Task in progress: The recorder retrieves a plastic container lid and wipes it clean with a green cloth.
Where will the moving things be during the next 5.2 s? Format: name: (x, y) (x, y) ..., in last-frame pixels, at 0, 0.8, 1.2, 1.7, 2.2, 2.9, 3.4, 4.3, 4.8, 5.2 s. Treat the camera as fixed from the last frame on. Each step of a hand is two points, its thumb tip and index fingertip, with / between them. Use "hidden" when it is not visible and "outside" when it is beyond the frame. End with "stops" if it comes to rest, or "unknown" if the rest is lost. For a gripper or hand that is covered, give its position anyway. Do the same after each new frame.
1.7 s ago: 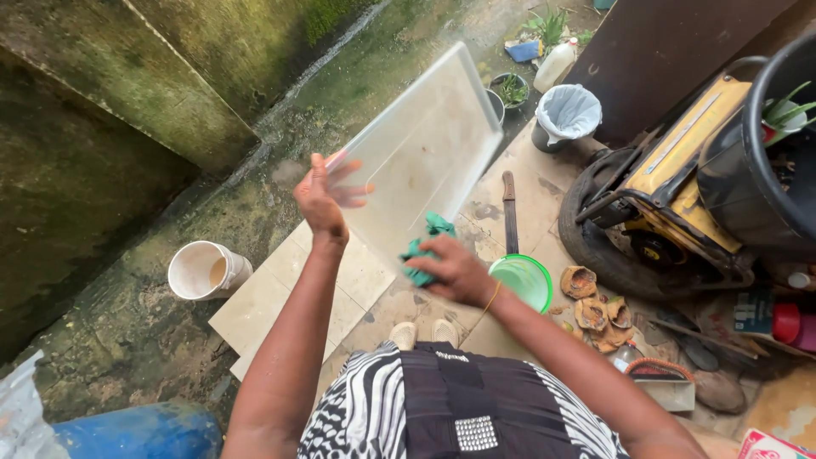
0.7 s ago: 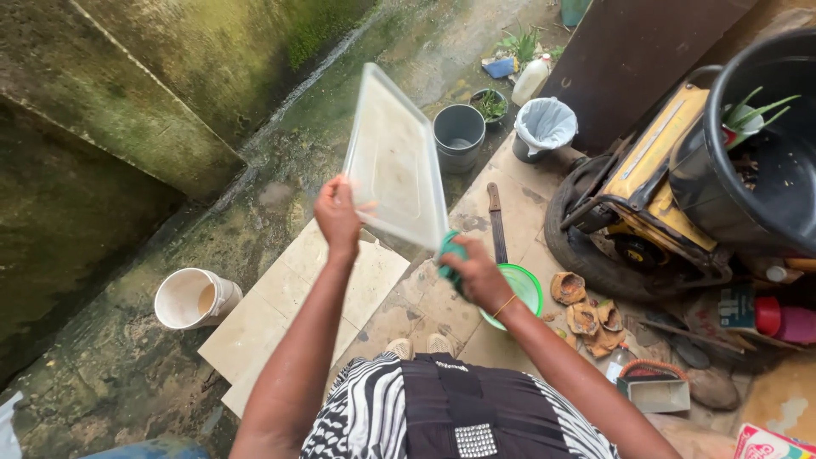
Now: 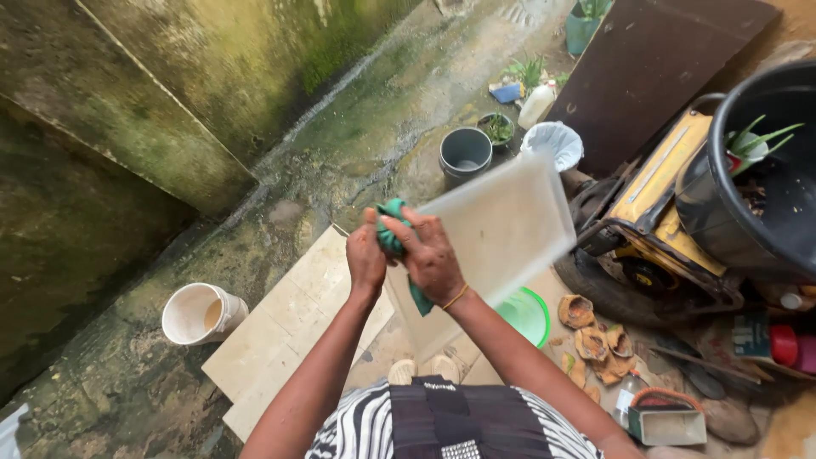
translucent plastic container lid: (482, 249) (421, 269) (417, 290) (422, 284) (442, 291) (459, 267) (455, 249) (484, 260) (477, 253) (472, 257)
green cloth: (395, 236) (442, 244) (522, 209) (453, 239) (522, 234) (506, 244) (528, 250) (439, 267) (444, 263) (437, 263)
left hand: (369, 214)/(390, 233) (430, 278)/(426, 253) (416, 276)/(418, 263) (445, 273)/(440, 236) (438, 293)/(444, 254) (445, 238)/(449, 230) (377, 212)/(390, 211) (399, 223)/(414, 228) (397, 219)/(412, 223) (392, 221)/(407, 224)
right hand: (405, 248)/(384, 218) (444, 256)/(439, 235) (514, 215)/(519, 195) (447, 247)/(453, 222) (521, 230)/(538, 207) (506, 239)/(520, 214) (517, 237)/(551, 220) (410, 272)/(417, 244) (430, 260)/(432, 239) (424, 264)/(421, 243)

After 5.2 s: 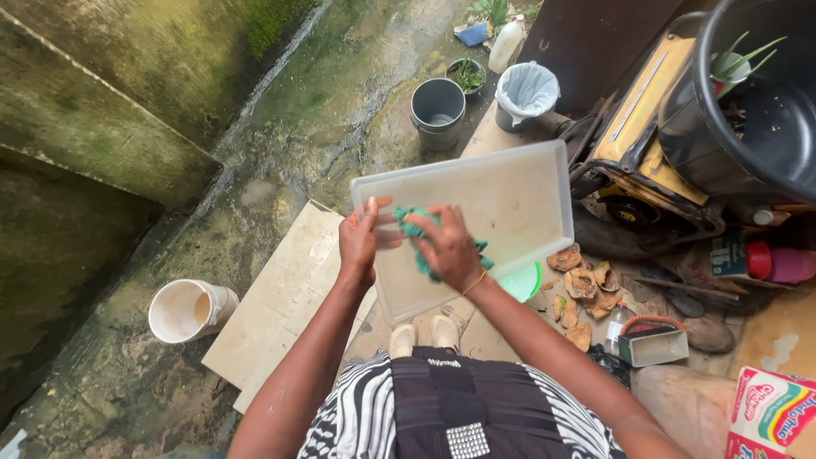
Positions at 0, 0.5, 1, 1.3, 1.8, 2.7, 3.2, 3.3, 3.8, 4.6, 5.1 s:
translucent plastic container lid: (464, 224) (449, 229) (436, 211) (459, 186) (466, 218) (468, 237) (464, 236) (467, 238) (458, 243) (458, 224) (454, 233)
green cloth: (428, 237) (407, 259) (520, 250) (398, 263) (519, 206) (483, 236) (477, 247) (468, 238) (487, 256) (495, 235) (490, 243)
left hand: (373, 198)/(390, 198) (360, 185)/(382, 195) (335, 177)/(363, 189) (347, 175)/(378, 184) (353, 186)/(386, 201) (365, 197)/(394, 215) (368, 198)/(396, 216) (368, 197)/(396, 216) (363, 203)/(391, 221) (359, 194)/(387, 210) (359, 199)/(388, 215)
right hand: (414, 240)/(409, 218) (387, 276)/(372, 248) (477, 249)/(475, 246) (407, 287)/(386, 263) (520, 220)/(529, 197) (479, 243)/(480, 223) (477, 244)/(474, 230) (471, 250)/(467, 236) (489, 253)/(482, 237) (492, 245)/(488, 228) (489, 243)/(488, 234)

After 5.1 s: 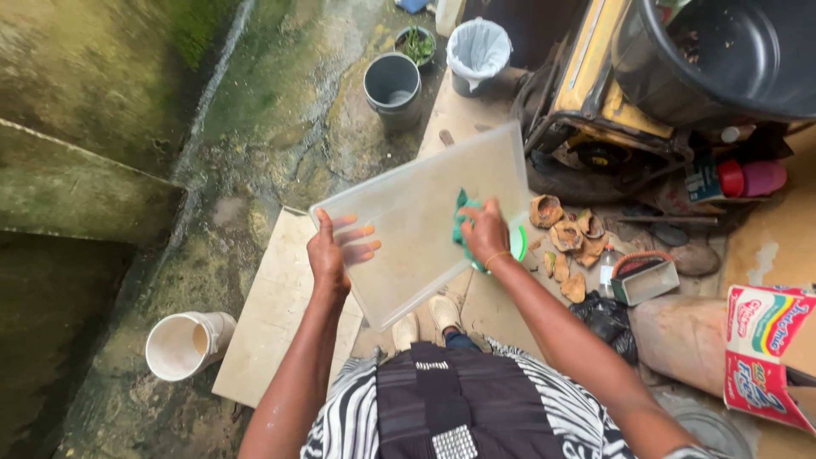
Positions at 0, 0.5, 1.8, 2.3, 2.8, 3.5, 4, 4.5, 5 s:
translucent plastic container lid: (425, 223) (379, 176) (375, 181) (449, 157) (434, 140) (441, 198) (469, 201) (475, 231) (464, 219)
green cloth: (465, 223) (478, 246) (471, 219) (451, 198) (445, 230) (452, 179) (408, 228) (412, 193) (441, 194)
left hand: (317, 211)/(353, 220) (263, 220)/(300, 215) (333, 201)/(334, 200) (365, 230)/(363, 188) (350, 196)/(358, 183) (387, 207)/(395, 202) (351, 196)/(401, 198) (386, 197)/(411, 199) (410, 223)/(411, 195)
right hand: (465, 223)/(461, 214) (485, 222)/(479, 217) (482, 209)/(478, 199) (468, 192)/(465, 170) (453, 216)/(448, 210) (487, 206)/(498, 168) (420, 274)/(397, 247) (418, 202)/(403, 171) (440, 196)/(430, 163)

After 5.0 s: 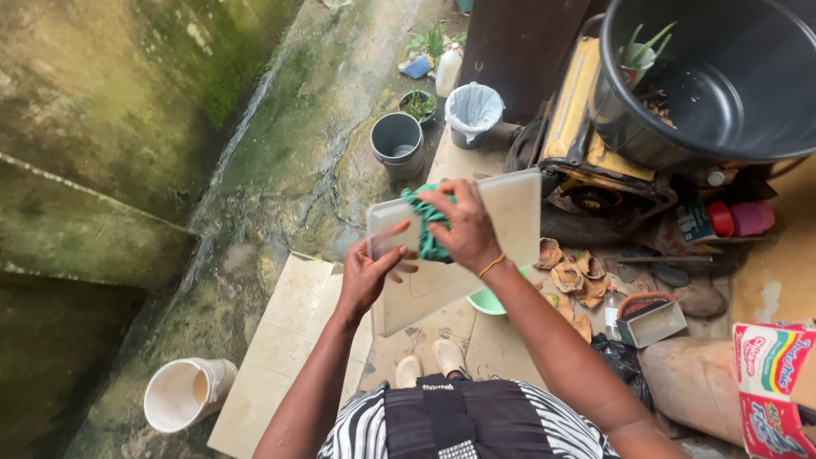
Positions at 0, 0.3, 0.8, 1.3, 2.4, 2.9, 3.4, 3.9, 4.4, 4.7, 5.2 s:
translucent plastic container lid: (453, 246) (444, 262) (463, 226) (392, 288) (417, 277) (428, 277) (415, 286) (412, 287) (419, 285) (426, 277) (449, 252)
green cloth: (431, 223) (492, 217) (453, 231) (481, 226) (474, 222) (451, 212) (459, 222) (465, 227) (488, 232) (514, 221) (510, 203)
left hand: (404, 250)/(406, 225) (392, 256)/(397, 228) (373, 237)/(345, 194) (432, 253)/(405, 236) (428, 243)/(427, 220) (430, 238)/(425, 215) (431, 238)/(423, 212) (434, 242)/(426, 213) (438, 240)/(440, 211) (423, 233)/(426, 207) (384, 223)/(367, 190)
right hand: (431, 225)/(421, 196) (488, 201)/(485, 183) (459, 223)/(446, 211) (483, 195)/(480, 180) (471, 200)/(484, 184) (446, 221)/(437, 201) (444, 224)/(438, 199) (460, 204)/(473, 178) (490, 198)/(495, 187) (524, 188)/(517, 179) (507, 182)/(504, 166)

